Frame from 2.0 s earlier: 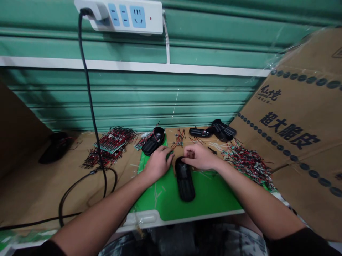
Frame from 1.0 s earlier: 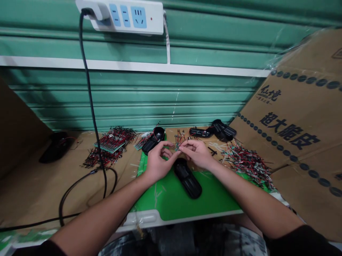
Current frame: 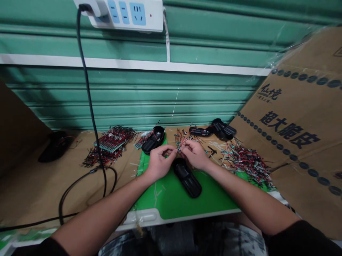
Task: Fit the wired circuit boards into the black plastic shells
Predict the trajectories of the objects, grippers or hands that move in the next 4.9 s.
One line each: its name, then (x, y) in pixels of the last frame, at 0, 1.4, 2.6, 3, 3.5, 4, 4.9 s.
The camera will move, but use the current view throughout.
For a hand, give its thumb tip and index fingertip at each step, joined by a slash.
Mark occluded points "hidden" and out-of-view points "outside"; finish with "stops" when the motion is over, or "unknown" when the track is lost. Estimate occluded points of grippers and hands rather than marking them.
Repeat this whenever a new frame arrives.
small circuit board with red and black wires: (178, 150) (168, 142) (176, 145) (178, 146) (182, 146) (177, 148) (182, 148)
left hand: (178, 151)/(178, 152) (169, 141)/(167, 143) (175, 144)/(173, 147) (178, 146)/(174, 148) (177, 146)/(174, 150) (177, 145)/(174, 145) (185, 167)/(177, 138)
right hand: (179, 149)/(183, 152) (182, 155)/(181, 150) (179, 147)/(180, 146) (179, 150)/(179, 148) (182, 145)/(182, 143) (177, 151)/(178, 149) (185, 148)/(182, 148)

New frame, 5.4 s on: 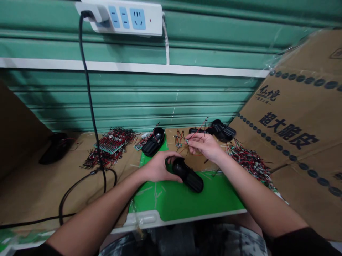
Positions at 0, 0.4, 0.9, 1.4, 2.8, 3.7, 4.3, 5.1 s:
black plastic shell: (187, 175) (179, 154) (171, 160) (173, 163) (172, 163) (171, 158) (166, 153) (166, 152)
small circuit board with red and black wires: (187, 142) (184, 145) (178, 151) (174, 154) (172, 154) (175, 152) (170, 153) (170, 151)
left hand: (183, 183)/(185, 160) (175, 147)/(174, 144) (174, 145)/(173, 147) (175, 159)/(175, 150) (177, 158)/(175, 150) (177, 154)/(174, 145) (174, 148)/(169, 147) (172, 151)/(164, 143)
right hand: (187, 144)/(186, 139) (183, 150)/(183, 143) (180, 158)/(178, 149) (177, 161)/(176, 155) (177, 158)/(174, 155) (176, 154)/(176, 155) (175, 169)/(170, 170) (178, 162)/(173, 160)

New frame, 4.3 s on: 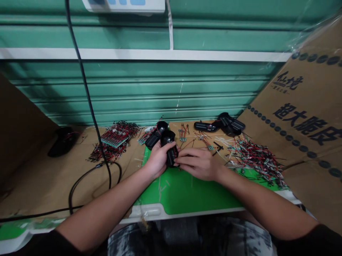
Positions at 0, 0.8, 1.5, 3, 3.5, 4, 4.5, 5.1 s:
black plastic shell: (169, 148) (170, 147) (168, 146) (180, 159) (178, 161) (179, 154) (160, 135) (159, 133)
small circuit board with red and black wires: (174, 147) (174, 145) (172, 142) (184, 151) (184, 157) (184, 156) (164, 137) (162, 135)
left hand: (178, 142)/(173, 141) (176, 145)/(167, 137) (175, 146)/(171, 139) (183, 146)/(186, 143) (184, 149)/(184, 143) (185, 167)/(187, 148) (167, 142)/(163, 126) (163, 144)/(156, 130)
right hand: (180, 164)/(174, 165) (182, 157)/(177, 155) (186, 150)/(186, 149) (188, 145)/(184, 144) (189, 154)/(185, 154) (189, 155)/(186, 153) (197, 137)/(193, 125) (198, 137)/(195, 128)

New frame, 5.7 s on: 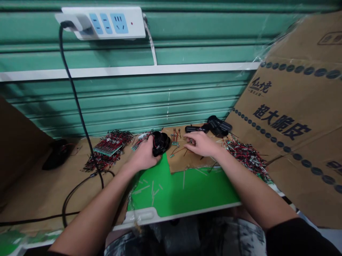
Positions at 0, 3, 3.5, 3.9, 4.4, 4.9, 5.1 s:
black plastic shell: (216, 127) (215, 125) (205, 123) (171, 171) (178, 178) stops
small circuit board with red and black wires: (172, 156) (172, 156) (172, 156) (172, 155) (172, 153) (173, 144) (173, 143)
right hand: (186, 145)/(182, 137) (215, 136)/(218, 132) (210, 127)/(209, 126) (186, 161)/(182, 162) (180, 148)/(177, 147) (174, 146)/(173, 147) (175, 145)/(174, 148)

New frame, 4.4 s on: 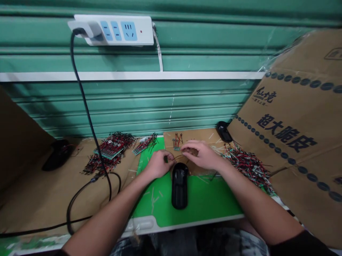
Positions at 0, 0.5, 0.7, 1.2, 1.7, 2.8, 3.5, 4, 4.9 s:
black plastic shell: (180, 186) (180, 186) (180, 186) (180, 186) (180, 186) (180, 186) (181, 184) (173, 163) (174, 159)
small circuit board with red and black wires: (174, 159) (175, 149) (176, 149) (177, 149) (174, 148) (176, 148) (184, 143) (185, 143) (177, 152)
left hand: (176, 161)/(174, 162) (176, 151)/(173, 147) (176, 150)/(174, 147) (179, 153)/(177, 148) (175, 149)/(173, 146) (176, 150)/(173, 148) (185, 188)/(175, 170) (178, 159)/(173, 157) (178, 153)/(171, 151)
right hand: (183, 155)/(179, 153) (177, 153)/(176, 154) (178, 152)/(177, 154) (181, 151)/(181, 153) (181, 146)/(182, 139) (177, 153)/(176, 146) (183, 145)/(186, 144) (184, 146)/(185, 141) (180, 154)/(175, 152)

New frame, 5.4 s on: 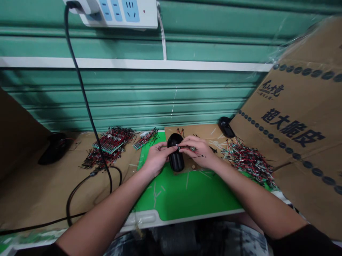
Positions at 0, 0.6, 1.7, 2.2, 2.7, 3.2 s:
left hand: (180, 147)/(173, 146) (181, 148)/(177, 147) (176, 147)/(173, 145) (176, 145)/(176, 147) (174, 148)/(172, 147) (177, 156)/(178, 150)

